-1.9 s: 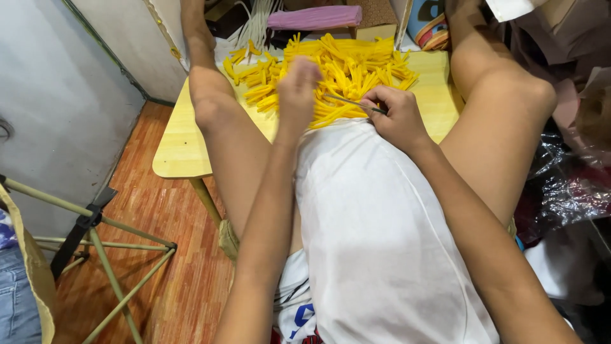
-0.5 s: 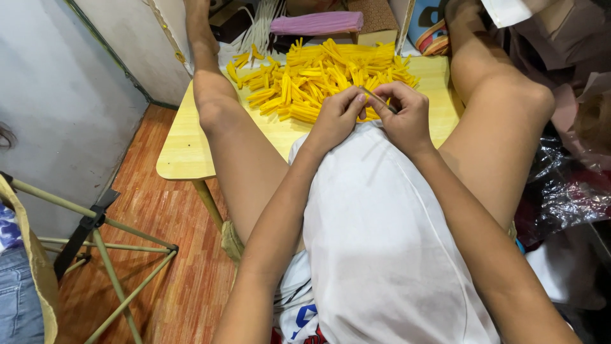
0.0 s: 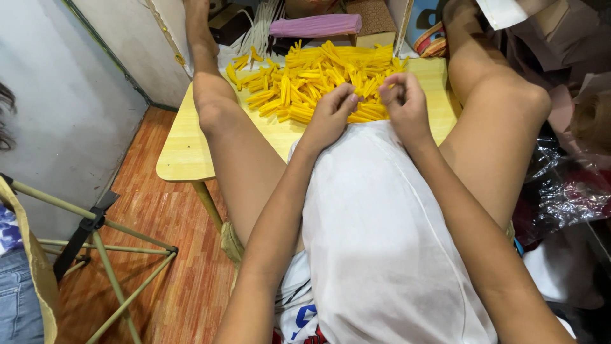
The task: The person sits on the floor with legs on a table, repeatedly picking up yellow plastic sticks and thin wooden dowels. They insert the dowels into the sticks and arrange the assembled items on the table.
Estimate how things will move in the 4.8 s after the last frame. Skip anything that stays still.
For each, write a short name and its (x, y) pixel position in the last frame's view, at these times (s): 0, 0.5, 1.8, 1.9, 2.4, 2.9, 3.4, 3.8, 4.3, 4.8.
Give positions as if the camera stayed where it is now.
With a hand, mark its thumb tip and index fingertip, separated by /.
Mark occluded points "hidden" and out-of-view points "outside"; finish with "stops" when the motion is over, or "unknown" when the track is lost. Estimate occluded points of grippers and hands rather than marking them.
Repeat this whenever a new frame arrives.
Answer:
thin wooden dowel: (394, 84) (388, 81) (379, 96) (376, 97) (376, 95) (383, 90) (383, 81) (381, 82) (375, 82) (361, 85)
yellow pipe cleaner bunch: (351, 102) (319, 69) (305, 85) (317, 87) (312, 93) (366, 106) (371, 102) (371, 103) (370, 108) (343, 94)
left hand: (355, 94)/(362, 101) (320, 71)/(330, 73) (289, 74)/(294, 75) (280, 77)/(281, 76) (297, 80)/(300, 78) (364, 89)/(373, 93) (366, 92)/(370, 109) (370, 92)/(368, 113) (369, 97)/(369, 115) (341, 77)/(349, 80)
right hand: (387, 80)/(386, 83) (392, 93)/(385, 95) (375, 97)/(372, 101) (374, 99)/(373, 102) (369, 102)/(368, 99) (378, 97)/(379, 98) (379, 94)/(377, 96) (376, 96)/(371, 94) (373, 96)/(370, 101) (375, 92)/(370, 91)

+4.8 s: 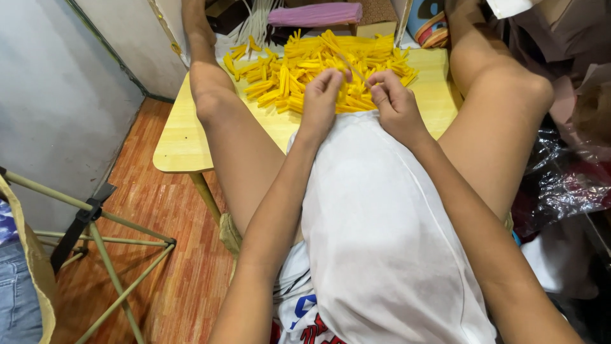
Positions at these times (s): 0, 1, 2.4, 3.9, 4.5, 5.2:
thin wooden dowel: (361, 78) (392, 107) (374, 89) (377, 105) (375, 105) (370, 105)
yellow pipe cleaner bunch: (342, 88) (365, 91) (344, 66) (355, 96) (333, 91) (328, 91)
left hand: (340, 70)/(348, 73) (363, 89)/(367, 92) (356, 84)/(356, 91) (360, 79)/(360, 105) (340, 83)/(348, 77) (327, 72)/(339, 77)
right hand: (375, 86)/(370, 85) (367, 100)/(368, 100) (366, 88)/(374, 95) (364, 93)/(365, 92) (364, 94)/(365, 94) (363, 102)/(362, 96)

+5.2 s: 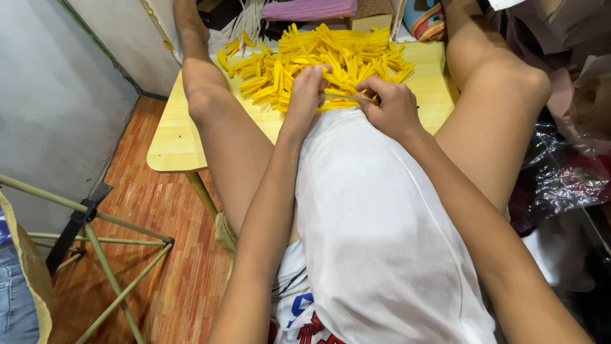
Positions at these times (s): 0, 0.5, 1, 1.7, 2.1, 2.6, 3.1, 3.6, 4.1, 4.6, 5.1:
thin wooden dowel: (366, 99) (371, 99) (372, 92) (397, 70) (407, 68) (425, 67) (378, 82) (434, 66) (451, 69) (447, 70) (446, 71)
yellow pipe cleaner bunch: (323, 86) (328, 77) (294, 67) (312, 76) (346, 84) (332, 83) (310, 70) (330, 80) (383, 70) stops
left hand: (321, 67)/(334, 72) (339, 77)/(346, 93) (305, 65)/(319, 66) (304, 68)/(316, 71) (344, 86)/(353, 88) (327, 69)/(332, 83) (315, 66)/(327, 73) (324, 69)/(336, 76) (364, 98)/(349, 110) stops
right hand: (359, 97)/(357, 90) (359, 100)/(359, 97) (367, 95)/(366, 94) (381, 74)/(379, 69) (387, 70)/(387, 63) (407, 61)/(404, 55) (370, 85)/(373, 78) (416, 59)/(419, 58) (424, 53)/(426, 52) (423, 53)/(424, 38) (421, 54)/(419, 49)

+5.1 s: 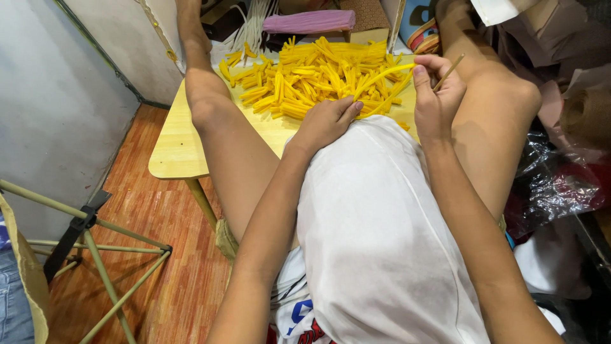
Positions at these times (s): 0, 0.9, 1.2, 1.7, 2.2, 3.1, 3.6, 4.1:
thin wooden dowel: (441, 81) (457, 69) (413, 88) (378, 116) (377, 118) (378, 115) (381, 113) (376, 107)
yellow pipe cleaner bunch: (378, 77) (397, 88) (368, 83) (355, 104) (356, 106) (358, 104) (356, 102) (361, 107)
left hand: (361, 106)/(345, 119) (365, 110)/(357, 110) (351, 97)/(343, 110) (352, 103)/(350, 105) (351, 101)/(348, 107) (354, 101)/(352, 107) (351, 97)/(350, 107) (358, 110)/(361, 108)
right hand: (417, 65)/(415, 60) (446, 64)/(442, 65) (391, 80)/(403, 66) (362, 104)/(360, 98) (367, 106)/(364, 96) (369, 109)/(368, 99) (364, 105)/(368, 105) (364, 105)/(372, 115)

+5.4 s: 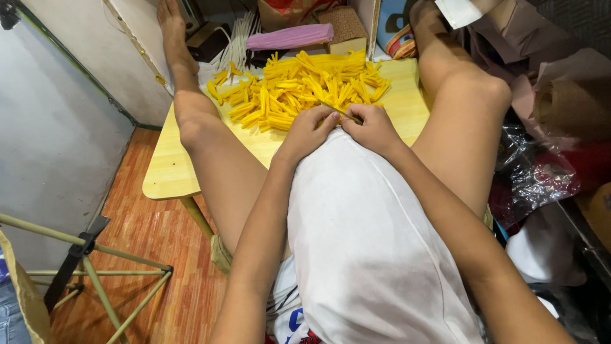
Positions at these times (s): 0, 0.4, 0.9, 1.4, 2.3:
thin wooden dowel: (349, 117) (348, 114) (354, 111) (355, 115) (366, 115)
right hand: (343, 119)/(349, 126) (345, 119)/(350, 127) (347, 113)/(351, 123) (344, 116)/(347, 114) (346, 111)/(349, 109)

